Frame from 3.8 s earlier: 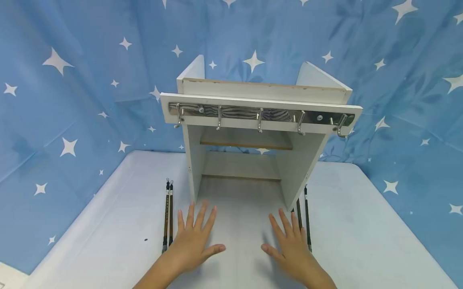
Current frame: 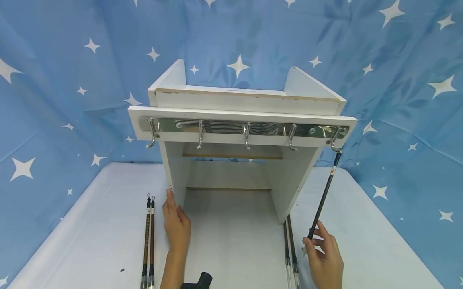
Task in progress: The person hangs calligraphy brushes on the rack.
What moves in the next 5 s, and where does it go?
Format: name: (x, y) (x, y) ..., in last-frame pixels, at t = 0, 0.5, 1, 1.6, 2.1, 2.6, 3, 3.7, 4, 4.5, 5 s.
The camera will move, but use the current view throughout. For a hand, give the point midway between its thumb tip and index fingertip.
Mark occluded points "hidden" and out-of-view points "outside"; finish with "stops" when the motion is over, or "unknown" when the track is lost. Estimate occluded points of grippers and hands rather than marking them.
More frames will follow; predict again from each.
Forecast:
right hand: (316, 232) (317, 232) (316, 238) (315, 237) (317, 236) (317, 236) (317, 237) (317, 235) (320, 235) (325, 235) (327, 236)

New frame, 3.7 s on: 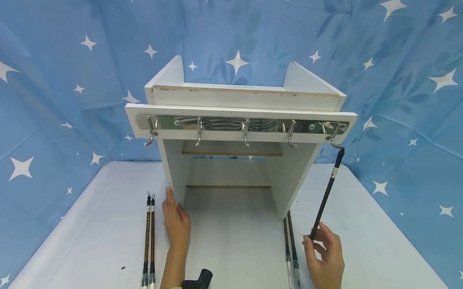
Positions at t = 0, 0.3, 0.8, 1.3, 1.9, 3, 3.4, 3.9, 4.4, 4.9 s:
black calligraphy brush: (326, 197) (327, 198) (330, 198) (329, 198) (318, 200) (312, 200) (310, 200) (308, 187) stops
right hand: (317, 232) (320, 231) (325, 231) (327, 232) (318, 232) (295, 242) (295, 246) (295, 245) (298, 252) (299, 252)

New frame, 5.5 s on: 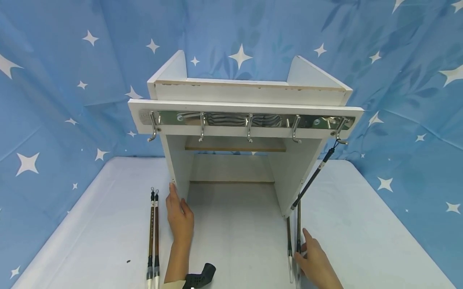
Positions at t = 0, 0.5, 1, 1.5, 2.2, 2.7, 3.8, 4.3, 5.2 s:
dark brown calligraphy brush: (299, 227) (318, 201) (335, 196) (334, 192) (310, 197) (303, 197) (300, 197) (300, 197) (296, 197)
right hand: (305, 244) (314, 230) (323, 228) (323, 230) (311, 233) (307, 234) stops

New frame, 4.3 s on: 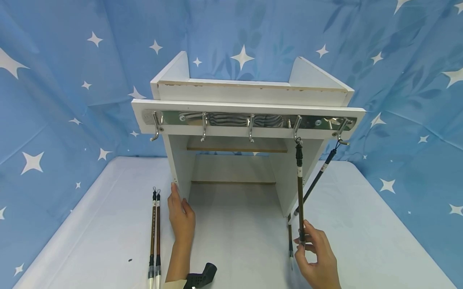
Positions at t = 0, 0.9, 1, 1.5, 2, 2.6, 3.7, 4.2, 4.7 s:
dark brown calligraphy brush: (301, 197) (297, 196) (297, 196) (294, 198) (292, 198) (278, 175) stops
reddish-brown calligraphy brush: (290, 238) (290, 238) (290, 238) (290, 238) (290, 238) (290, 238) (295, 235) (294, 233) (296, 226)
right hand: (307, 235) (306, 236) (306, 236) (300, 235) (294, 238) (289, 244) (293, 255) (300, 243) (301, 250)

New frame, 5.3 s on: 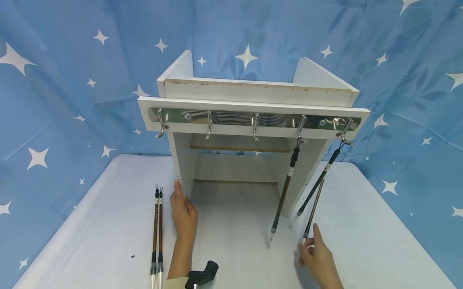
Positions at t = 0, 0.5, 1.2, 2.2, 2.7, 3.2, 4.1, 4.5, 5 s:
reddish-brown calligraphy brush: (315, 207) (331, 194) (326, 188) (322, 190) (292, 201) (272, 193) (274, 192) stops
right hand: (312, 237) (317, 229) (314, 227) (312, 232) (302, 235) (293, 235) (294, 238) stops

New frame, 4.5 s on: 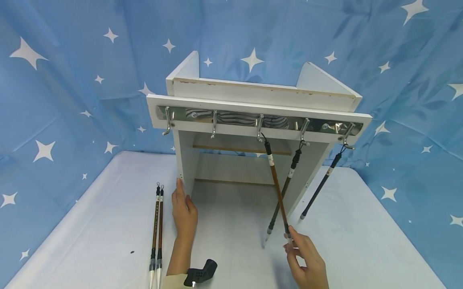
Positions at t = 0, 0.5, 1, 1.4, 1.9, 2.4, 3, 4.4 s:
reddish-brown calligraphy brush: (278, 189) (277, 191) (275, 191) (279, 191) (280, 190) (281, 189) (288, 191) (283, 192)
right hand: (294, 238) (295, 238) (295, 239) (299, 239) (301, 238) (304, 239) (316, 236) (303, 235)

